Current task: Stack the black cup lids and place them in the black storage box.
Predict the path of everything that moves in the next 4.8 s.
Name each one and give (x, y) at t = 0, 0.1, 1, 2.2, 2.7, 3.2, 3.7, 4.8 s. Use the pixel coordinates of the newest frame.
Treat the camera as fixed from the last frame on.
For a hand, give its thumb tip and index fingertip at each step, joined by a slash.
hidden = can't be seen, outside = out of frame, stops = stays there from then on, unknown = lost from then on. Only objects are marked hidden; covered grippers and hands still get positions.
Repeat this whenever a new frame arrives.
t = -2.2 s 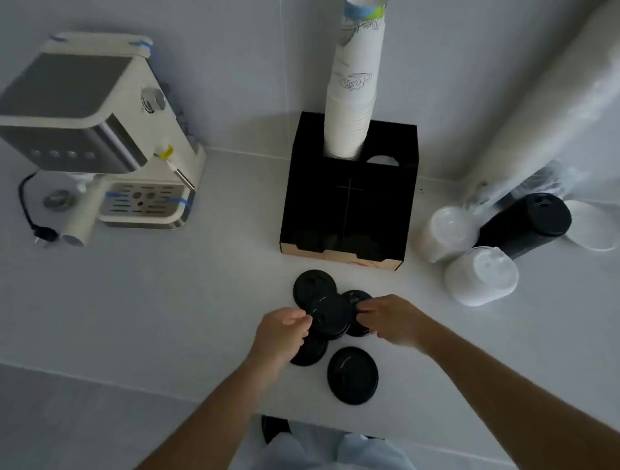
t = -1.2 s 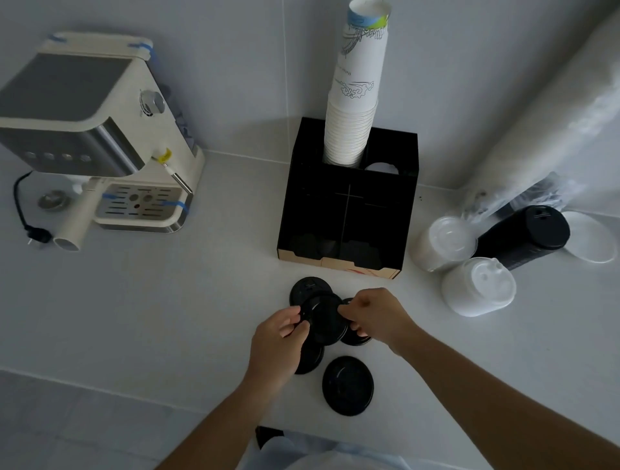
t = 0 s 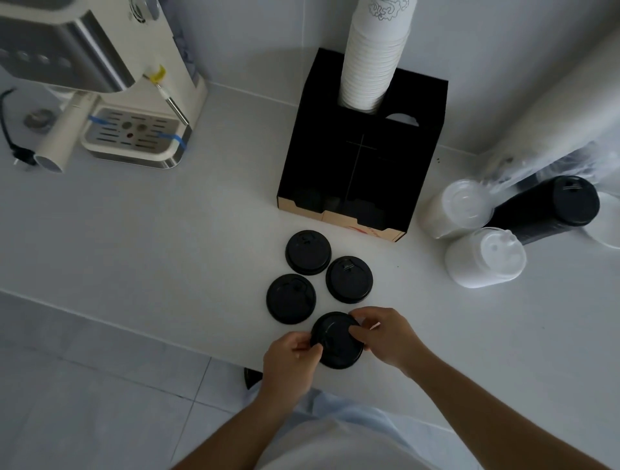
black cup lid: (337, 339) (336, 339) (334, 338) (354, 277) (357, 279) (353, 284) (330, 280) (307, 246)
left hand: (319, 345)/(320, 344) (318, 343)/(319, 342) (313, 341)/(317, 332) (342, 278)/(331, 255) (344, 280)/(335, 257) (339, 285)/(328, 264) (309, 277)/(309, 257) (288, 238)/(286, 229)
right hand: (351, 328)/(345, 319) (351, 329)/(345, 322) (348, 331)/(349, 313) (370, 279)/(371, 268) (373, 279)/(370, 276) (372, 284)/(369, 275) (347, 270)/(347, 275) (326, 240)/(327, 238)

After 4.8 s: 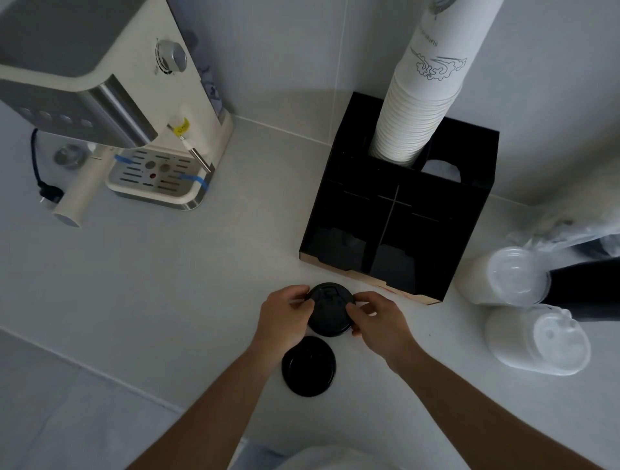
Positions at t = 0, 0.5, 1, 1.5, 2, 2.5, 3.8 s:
black cup lid: (329, 308) (329, 309) (325, 315) (315, 365) (309, 368) (310, 367) (407, 307)
left hand: (309, 299)/(307, 284) (314, 300)/(307, 314) (303, 304)/(306, 295) (301, 342)/(302, 332) (295, 347)/(293, 334) (299, 345)/(297, 338) (387, 293)/(392, 288)
right hand: (350, 303)/(351, 297) (347, 306)/(346, 307) (345, 317)/(349, 311) (330, 381)/(336, 370) (327, 379)/(332, 376) (329, 374)/(329, 373) (428, 293)/(425, 284)

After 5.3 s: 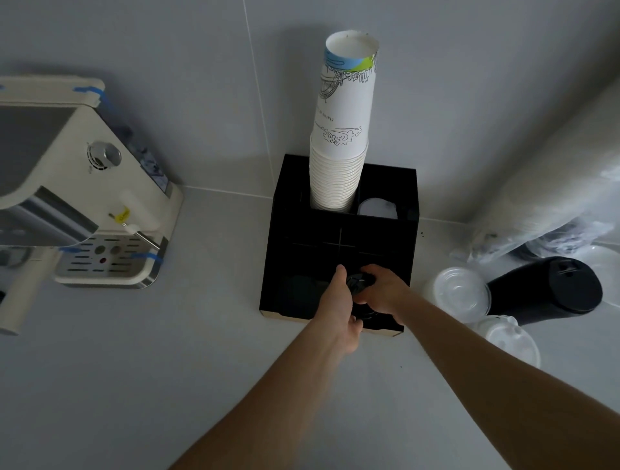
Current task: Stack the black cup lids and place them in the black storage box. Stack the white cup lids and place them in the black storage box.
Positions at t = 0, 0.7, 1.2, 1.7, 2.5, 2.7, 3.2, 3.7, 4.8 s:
stack of white cup lids: (511, 342) (511, 342) (511, 342) (511, 342) (511, 342) (507, 352) (504, 349) (525, 363) (490, 311)
left hand: (347, 264)/(354, 286) (339, 275)/(347, 300) (316, 327)/(333, 333) (354, 372)/(366, 375) (485, 353)/(461, 346) (512, 346)/(505, 340) (501, 347)/(501, 343) (520, 357)/(514, 348) (482, 320)/(464, 290)
right hand: (355, 299)/(360, 268) (369, 288)/(369, 291) (449, 325)/(429, 317) (541, 420)/(517, 408) (546, 351)/(528, 343) (528, 352)/(518, 341) (526, 349)/(515, 340) (552, 361)/(539, 356) (528, 315)/(498, 263)

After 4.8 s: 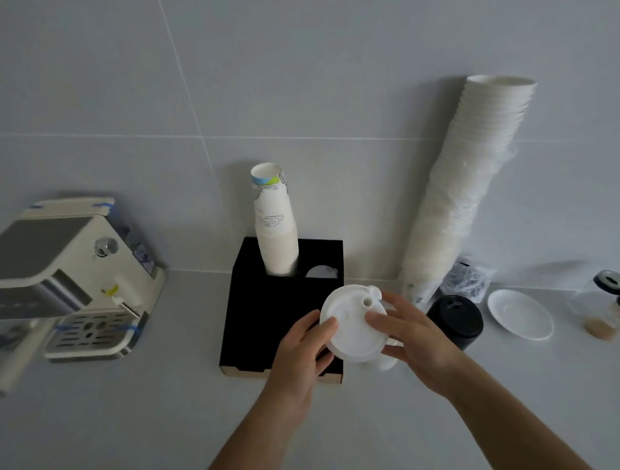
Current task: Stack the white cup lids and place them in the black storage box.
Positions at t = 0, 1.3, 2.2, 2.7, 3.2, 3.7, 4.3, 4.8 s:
stack of white cup lids: (355, 323) (322, 246) (321, 253) (322, 258) stops
left hand: (338, 324)/(340, 311) (313, 241)/(310, 247) (313, 258)/(311, 253) (319, 266)/(316, 264) (316, 269)/(314, 262) (296, 268)/(299, 263) (300, 338)/(310, 338) (358, 355)/(358, 363)
right hand: (366, 318)/(364, 292) (330, 233)/(334, 225) (320, 251)/(328, 239) (329, 262)/(336, 248) (329, 259)/(336, 246) (359, 260)/(360, 255) (409, 332)/(403, 331) (410, 348)/(413, 342)

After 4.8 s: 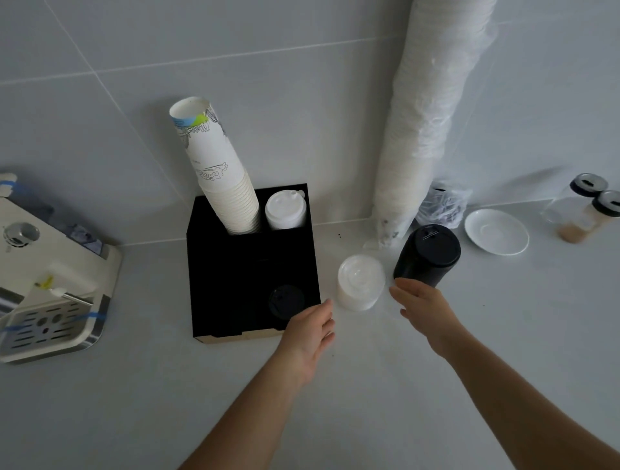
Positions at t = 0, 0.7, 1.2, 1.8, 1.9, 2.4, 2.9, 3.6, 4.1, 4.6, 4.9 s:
stack of translucent cup lids: (360, 282) (361, 278) (359, 282) (367, 294) (368, 295) (337, 311) (266, 322) (220, 308) (222, 298) stops
left hand: (335, 304)/(336, 313) (360, 268)/(351, 284) (354, 274)/(356, 282) (364, 281)/(361, 295) (364, 283)/(362, 298) (328, 304)/(328, 307) (237, 328)/(248, 327) (198, 322)/(200, 319) (201, 303)/(211, 305) (208, 311)/(208, 311) (209, 312)/(204, 310)
right hand: (389, 288)/(392, 280) (372, 271)/(368, 267) (374, 273)/(371, 273) (386, 280)/(380, 283) (388, 282)/(381, 285) (353, 298)/(352, 301) (278, 308)/(281, 310) (214, 296)/(216, 286) (211, 285)/(214, 284) (216, 290)/(219, 283) (228, 289)/(223, 289)

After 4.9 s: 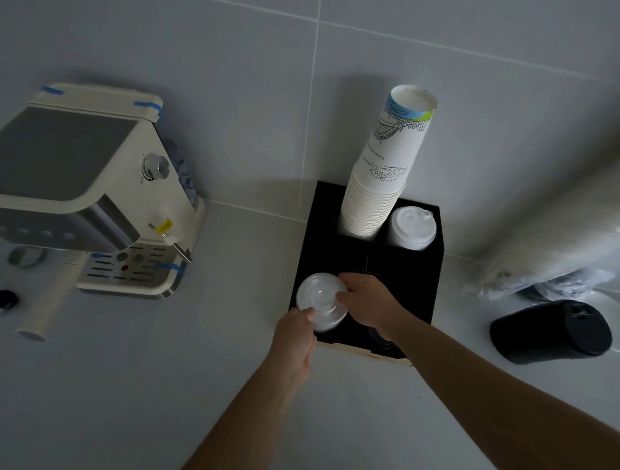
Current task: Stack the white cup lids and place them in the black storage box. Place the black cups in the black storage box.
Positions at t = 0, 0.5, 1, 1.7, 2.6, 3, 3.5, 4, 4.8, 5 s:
tall stack of black cup lids: (550, 331) (550, 331) (550, 331) (550, 331) (550, 331) (550, 332) (546, 329) (534, 330) (543, 331) (540, 333)
left hand: (316, 313)/(317, 313) (315, 307)/(315, 311) (279, 328)/(284, 321) (372, 322)/(388, 318) (533, 334)/(530, 333) (588, 327)/(550, 306) (567, 311)/(575, 309) (531, 318)/(510, 333) (527, 319)/(518, 336) (521, 327)/(511, 342)
right hand: (341, 296)/(330, 292) (345, 294)/(344, 291) (389, 296)/(385, 282) (606, 370)/(572, 354) outside (602, 320)/(589, 302) (585, 313)/(580, 305) (594, 317)/(580, 306) (613, 321)/(599, 309) (616, 323)/(598, 312)

